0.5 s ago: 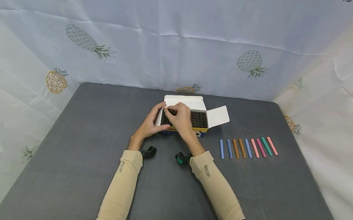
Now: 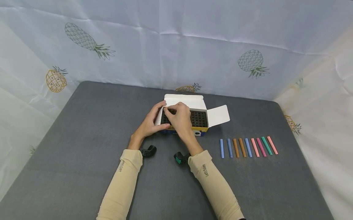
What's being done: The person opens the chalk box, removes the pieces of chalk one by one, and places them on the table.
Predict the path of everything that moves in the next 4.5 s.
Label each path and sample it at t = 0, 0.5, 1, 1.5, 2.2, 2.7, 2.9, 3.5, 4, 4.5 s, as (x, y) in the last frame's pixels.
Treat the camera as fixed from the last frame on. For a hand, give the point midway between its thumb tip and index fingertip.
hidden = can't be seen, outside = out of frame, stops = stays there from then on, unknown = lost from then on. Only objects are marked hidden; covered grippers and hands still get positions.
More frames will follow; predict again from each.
brown chalk stick: hidden hidden (165, 108) (168, 106) (186, 109) (199, 109) (205, 109) (226, 110) (246, 113) (261, 126)
right hand: (165, 108) (165, 104) (164, 102) (170, 98) (187, 101) (203, 101) (211, 100) (234, 102) (257, 106) (272, 119)

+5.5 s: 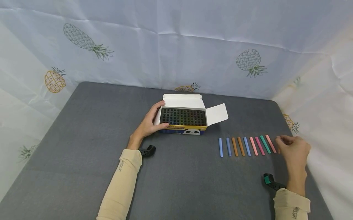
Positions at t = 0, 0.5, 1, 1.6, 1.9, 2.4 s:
right hand: (282, 138) (278, 136) (275, 135) (274, 136) (274, 136) (274, 129)

